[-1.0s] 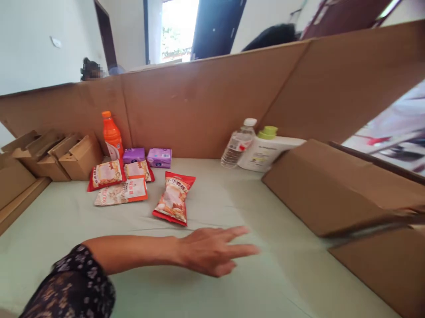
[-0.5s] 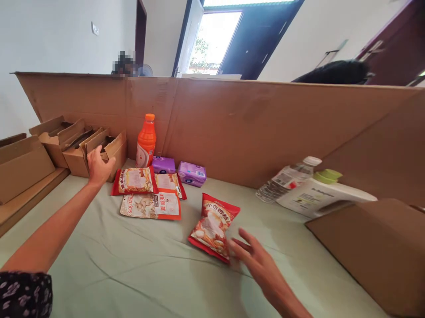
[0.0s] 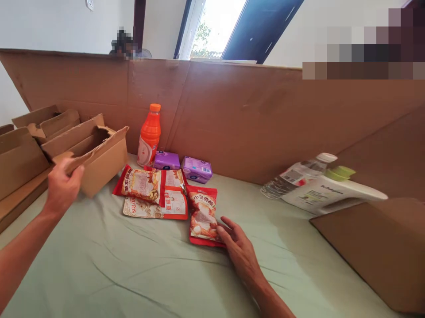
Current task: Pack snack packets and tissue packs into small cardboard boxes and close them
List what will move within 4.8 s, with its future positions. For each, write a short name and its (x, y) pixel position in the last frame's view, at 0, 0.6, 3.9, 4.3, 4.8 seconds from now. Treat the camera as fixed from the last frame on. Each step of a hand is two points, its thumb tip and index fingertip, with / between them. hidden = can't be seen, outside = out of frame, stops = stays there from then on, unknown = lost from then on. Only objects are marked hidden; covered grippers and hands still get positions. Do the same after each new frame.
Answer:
small cardboard box: (94, 162) (182, 303) (193, 279) (193, 279) (197, 299)
white Super Meal pouch: hidden (216, 178) (207, 155) (250, 226) (214, 268)
left hand: (82, 165)/(82, 161) (112, 310)/outside unknown
right hand: (217, 223)/(217, 216) (249, 293)/(233, 283) (247, 164)/(229, 165) unknown

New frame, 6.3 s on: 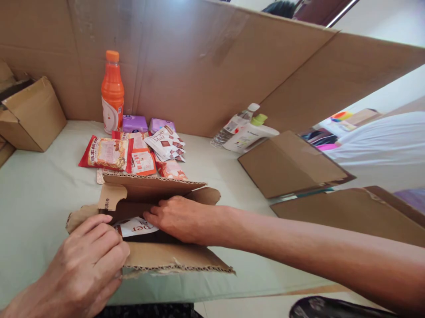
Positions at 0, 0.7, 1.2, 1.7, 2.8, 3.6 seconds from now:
red and yellow snack packet: (108, 153) (108, 153) (108, 153) (108, 153) (254, 124) (138, 216)
white Super Meal pouch: (136, 227) (131, 224) (132, 220) (146, 221) (146, 221) hidden
left hand: (115, 253)/(131, 256) (112, 254)/(129, 261) (109, 251)/(127, 257) (116, 243)/(132, 250) unknown
right hand: (161, 225)/(153, 223) (150, 232)/(145, 237) (153, 232)/(154, 240) (147, 168)/(139, 172) (237, 180)/(265, 200) (163, 215)/(149, 215)

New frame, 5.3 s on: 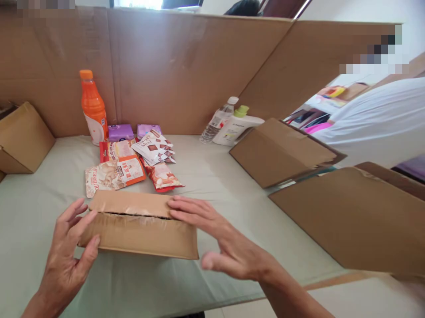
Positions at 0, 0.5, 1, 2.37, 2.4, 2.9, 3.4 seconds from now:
small cardboard box: (141, 225) (129, 220) (267, 215) hidden hidden hidden hidden
small cardboard box: (24, 140) (24, 140) (24, 140) (24, 140) (24, 140) (10, 148) (79, 240)
red snack packet with white label: (163, 177) (163, 177) (163, 177) (160, 181) stops
right hand: (198, 269)/(168, 214) (175, 256)/(163, 219) (310, 252)/(325, 221) (164, 193)/(164, 175) (159, 193)/(159, 175) stops

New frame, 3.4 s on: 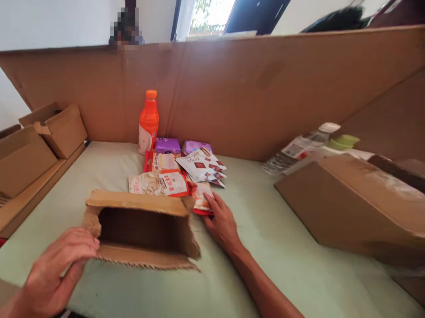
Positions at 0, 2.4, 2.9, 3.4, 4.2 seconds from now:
small cardboard box: (141, 231) hidden hidden hidden (147, 248)
white Super Meal pouch: (199, 164) (205, 165) (199, 163) (207, 186) (139, 233)
right hand: (203, 212)/(202, 194) (217, 169)/(224, 166) (200, 167)/(200, 163) (228, 184)/(209, 187) (156, 234)/(160, 240)

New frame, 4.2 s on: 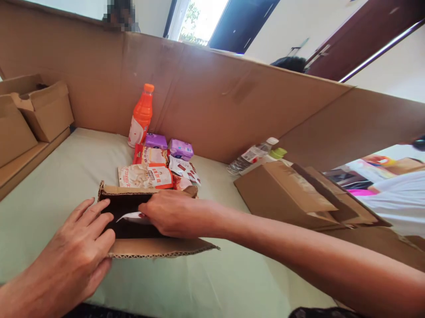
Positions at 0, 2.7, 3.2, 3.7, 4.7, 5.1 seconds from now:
small cardboard box: (149, 225) hidden hidden (168, 233) (168, 233) (154, 223)
white Super Meal pouch: (133, 217) (148, 214) stops
beige and orange snack pouch: (145, 177) (148, 179) (152, 159) (250, 127) (245, 194) (134, 220)
right hand: (150, 216)/(152, 222) (153, 180)/(147, 169) (158, 162)/(163, 159) (239, 140)/(263, 149) (248, 209)/(204, 198) (154, 219)/(152, 225)

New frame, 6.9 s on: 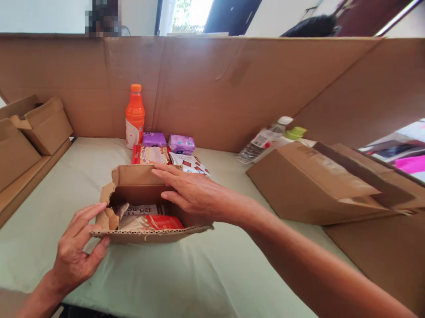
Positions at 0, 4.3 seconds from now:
small cardboard box: (146, 207) (160, 245)
right hand: (162, 193)/(148, 173) (215, 291)/(209, 254)

